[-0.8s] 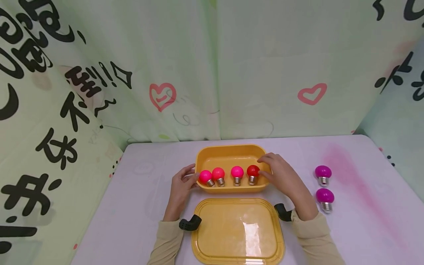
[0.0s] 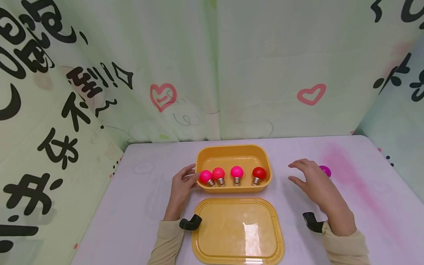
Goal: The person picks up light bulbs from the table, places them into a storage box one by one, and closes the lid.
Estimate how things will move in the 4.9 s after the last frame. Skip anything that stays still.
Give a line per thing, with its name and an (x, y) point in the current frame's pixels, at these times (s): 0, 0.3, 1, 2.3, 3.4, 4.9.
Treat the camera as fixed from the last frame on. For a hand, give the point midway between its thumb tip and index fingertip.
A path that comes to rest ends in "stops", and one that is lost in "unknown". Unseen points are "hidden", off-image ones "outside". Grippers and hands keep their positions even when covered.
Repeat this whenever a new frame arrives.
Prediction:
purple light bulb: (324, 200) (324, 200) (324, 199) (294, 175) (254, 169) (245, 170)
right hand: (292, 173) (306, 177) (322, 188) (291, 171) (255, 165) (245, 167)

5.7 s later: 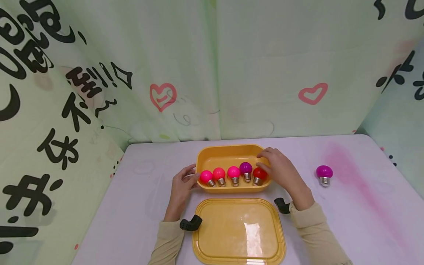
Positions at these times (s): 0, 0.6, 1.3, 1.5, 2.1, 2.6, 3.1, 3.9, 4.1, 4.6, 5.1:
purple light bulb: (325, 174) (325, 174) (325, 174) (325, 174) (323, 173) (314, 167) (296, 161) (265, 153) (260, 153) (253, 154) (250, 157)
right hand: (262, 162) (287, 161) (312, 165) (317, 166) (321, 170) (312, 165) (293, 159) (266, 151) (261, 152) (255, 155) (252, 159)

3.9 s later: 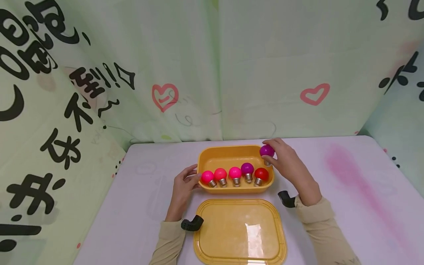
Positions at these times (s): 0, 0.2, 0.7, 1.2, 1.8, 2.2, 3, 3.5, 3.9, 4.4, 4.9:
purple light bulb: (267, 154) (262, 154) (255, 155) (252, 158) stops
left hand: (206, 168) (206, 168) (206, 168) (205, 168) (205, 168) (205, 168) (198, 181) (198, 196) (202, 206) (205, 213) (203, 213)
right hand: (268, 151) (263, 153) (256, 155) (253, 159) (252, 161) (253, 159) (278, 171) (282, 194) (279, 208) (280, 215) (281, 213)

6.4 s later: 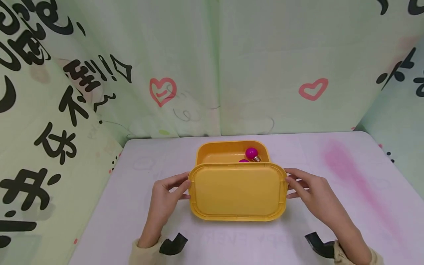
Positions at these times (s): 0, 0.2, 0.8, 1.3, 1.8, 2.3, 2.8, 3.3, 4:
yellow box lid: (238, 191) (238, 183) (240, 169) (240, 168) (240, 163) (236, 162) stops
left hand: (198, 177) (196, 171) (195, 162) (195, 161) (200, 164) (201, 167) (203, 166) stops
right hand: (286, 176) (288, 170) (292, 160) (292, 160) (286, 159) (281, 158) (276, 159) stops

